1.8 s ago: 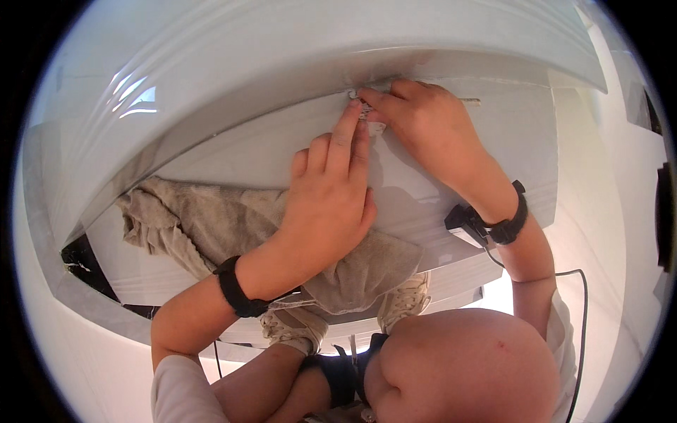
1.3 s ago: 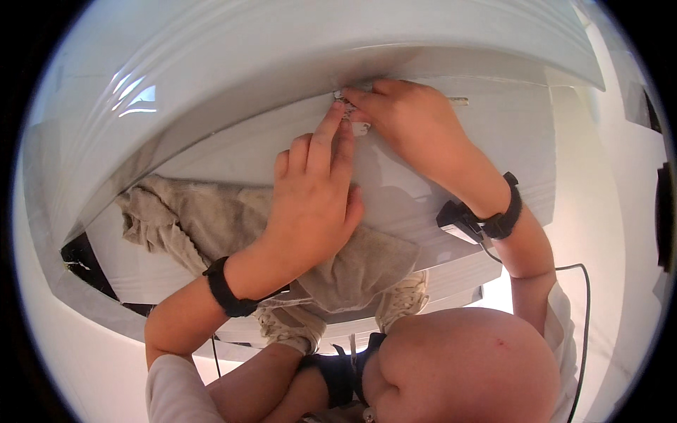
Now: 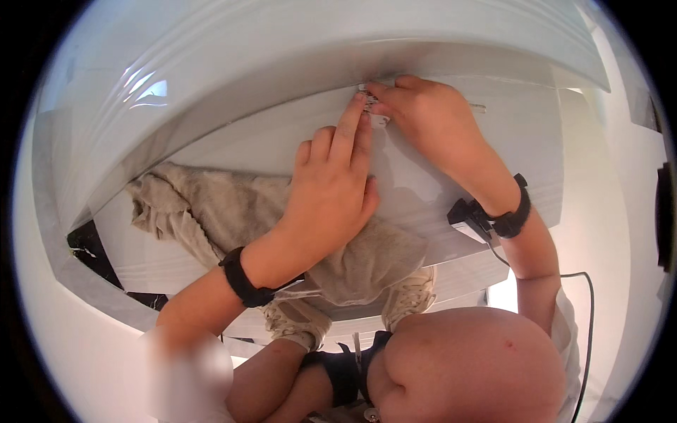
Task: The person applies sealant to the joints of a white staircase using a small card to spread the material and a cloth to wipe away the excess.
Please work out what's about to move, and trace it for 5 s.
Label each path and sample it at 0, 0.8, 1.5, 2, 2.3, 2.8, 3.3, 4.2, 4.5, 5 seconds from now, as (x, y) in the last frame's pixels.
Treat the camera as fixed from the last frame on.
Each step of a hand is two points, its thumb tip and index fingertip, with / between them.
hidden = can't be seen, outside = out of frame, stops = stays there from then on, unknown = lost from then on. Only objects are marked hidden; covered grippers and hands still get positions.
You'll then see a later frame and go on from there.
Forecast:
small metal scraper with white label: (371, 105) (392, 103) (456, 108) (461, 99) (489, 101) (484, 99) (496, 97) (459, 105) (529, 99) (500, 97)
left hand: (364, 185)/(363, 123) (369, 186)/(379, 122) (413, 183)/(432, 124) unknown
right hand: (380, 110)/(371, 86) (395, 107)/(391, 85) (464, 112)/(462, 95) (468, 101)/(463, 84) (496, 103)/(492, 86) (490, 98)/(487, 84) (502, 99)/(501, 89) (476, 104)/(476, 92) (531, 103)/(530, 95) (511, 99)/(509, 87)

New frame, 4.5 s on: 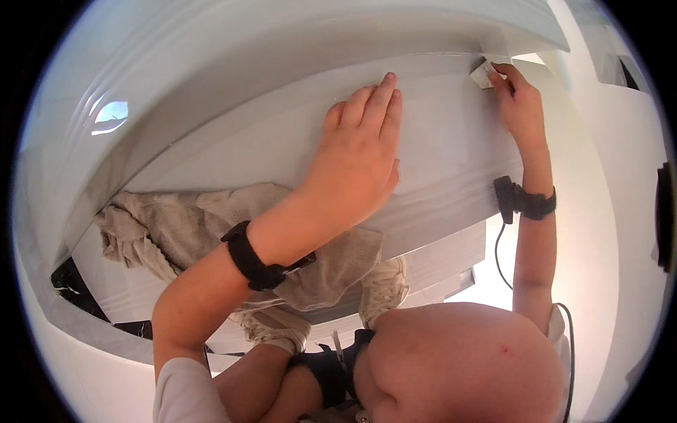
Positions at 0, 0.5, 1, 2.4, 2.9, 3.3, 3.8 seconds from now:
small metal scraper with white label: (484, 74) (451, 75) (457, 74) (500, 73) (506, 73) (485, 76) (517, 95)
left hand: (389, 162)/(398, 99) (394, 161)/(405, 100) (399, 166)/(414, 109) (403, 168)/(420, 112) (401, 170)/(417, 116) (401, 177)/(417, 125) (395, 194)/(421, 142)
right hand: (487, 77)/(486, 69) (463, 75)/(461, 64) (468, 77)/(464, 67) (508, 73)/(503, 67) (512, 71)/(514, 65) (496, 76)/(494, 67) (527, 98)/(523, 93)

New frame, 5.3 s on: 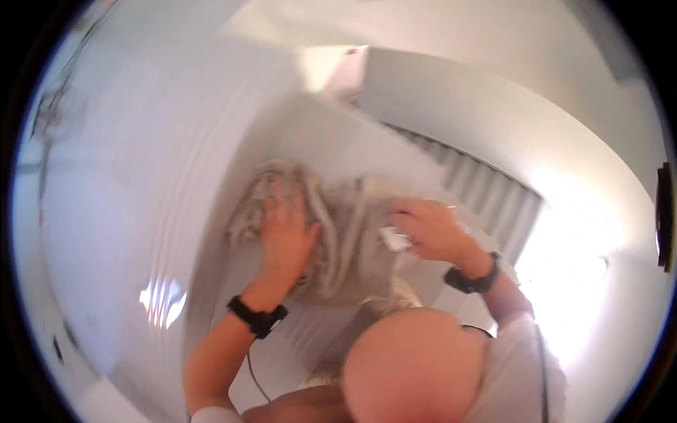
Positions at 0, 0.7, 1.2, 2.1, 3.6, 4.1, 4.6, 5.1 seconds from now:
small metal scraper with white label: (395, 237) (332, 192) (296, 249) (420, 221) (369, 143) (358, 134) (345, 146) (337, 127)
gray-beige cloth: (323, 235) (323, 164) (276, 271) (389, 179) (324, 277) stops
left hand: (308, 231)/(287, 190) (276, 150)/(275, 126) (260, 306)/(234, 282) (375, 225)/(384, 195) (367, 183)/(356, 144) (351, 180)/(349, 139) (341, 191)/(340, 149) (331, 177)/(329, 135)
right hand: (397, 241)/(384, 223) (342, 200)/(344, 186) (307, 246)/(292, 238) (405, 216)/(406, 200) (375, 145)/(373, 132) (362, 142)/(364, 129) (353, 151)/(355, 140) (342, 134)/(349, 128)

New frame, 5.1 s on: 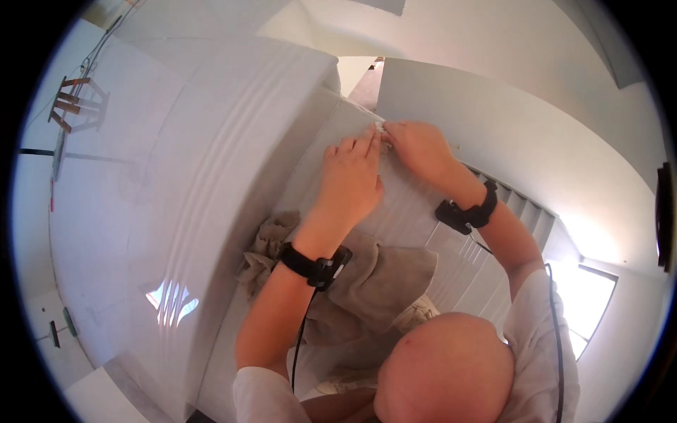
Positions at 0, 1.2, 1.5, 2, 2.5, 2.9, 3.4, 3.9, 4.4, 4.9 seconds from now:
small metal scraper with white label: (382, 133) (373, 122) (374, 121) (395, 115) (393, 159) (387, 151) (374, 166) (419, 178) (419, 148) (413, 144)
left hand: (373, 183)/(374, 139) (372, 172)/(365, 131) (373, 171)/(366, 130) (389, 156)/(388, 126) (369, 202)/(395, 168) (369, 198)/(399, 163) (365, 209)/(384, 174) (401, 216)/(405, 186) (415, 190)/(412, 170) (408, 188)/(403, 160)
right hand: (386, 141)/(393, 137) (380, 126)/(378, 117) (380, 125)/(376, 117) (402, 123)/(397, 119) (393, 175)/(402, 173) (382, 174)/(387, 174) (379, 190)/(382, 187) (431, 186)/(427, 174) (431, 154)/(421, 142) (423, 149)/(415, 138)

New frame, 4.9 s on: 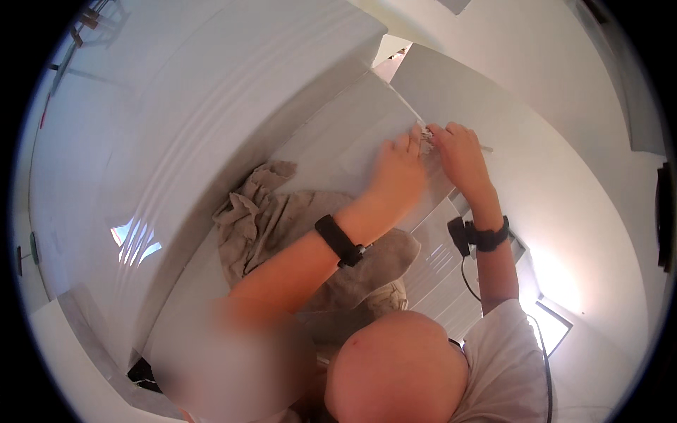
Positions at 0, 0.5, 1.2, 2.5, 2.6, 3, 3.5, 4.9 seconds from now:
small metal scraper with white label: (426, 136) (420, 140) (456, 168) (481, 160) (479, 158) (410, 145) (405, 151) (381, 271)
gray-beige cloth: (301, 224) (301, 224) (318, 245) (257, 307) (249, 308) (242, 304) (229, 325) (247, 330)
left hand: (410, 177)/(413, 148) (396, 173)/(407, 141) (298, 235)/(274, 185) (239, 320)/(247, 309) (235, 323)/(243, 312) (252, 310)/(255, 301) (224, 331)/(220, 318) (258, 331)/(244, 309)
right hand: (435, 144)/(430, 132) (428, 143)/(426, 133) (462, 175)/(466, 157) (482, 170)/(482, 161) (481, 169)/(481, 160) (417, 147)/(409, 128) (418, 158)/(407, 144) (385, 280)/(391, 266)

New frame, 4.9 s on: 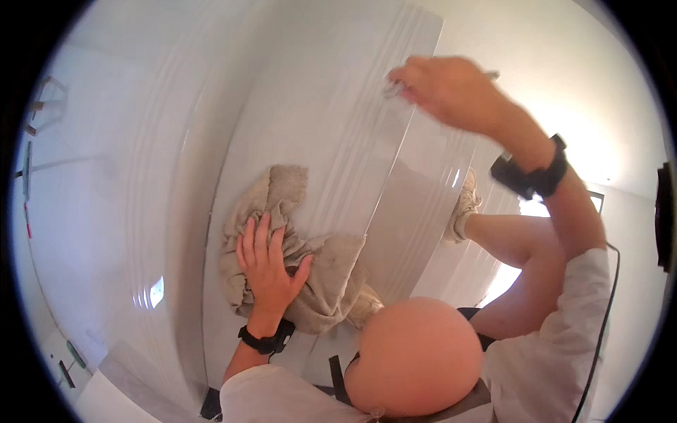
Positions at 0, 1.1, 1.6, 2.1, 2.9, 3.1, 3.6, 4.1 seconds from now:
small metal scraper with white label: (395, 89) (392, 179) (387, 169) (399, 164) (389, 172) (396, 166) (388, 172) (396, 145)
gray-beige cloth: (293, 259) (325, 261) stops
left hand: (305, 255)/(280, 228) (381, 188)/(391, 169) (368, 177)/(386, 161) (382, 170)/(399, 153) (376, 174)/(391, 165) (386, 162)/(398, 155) (378, 170)/(392, 159) (383, 150)/(395, 139)
right hand: (403, 93)/(402, 82) (383, 187)/(393, 168) (384, 181)/(392, 163) (392, 175)/(399, 160) (382, 184)/(391, 166) (387, 176)/(396, 159) (382, 181)/(389, 167) (392, 154)/(398, 143)

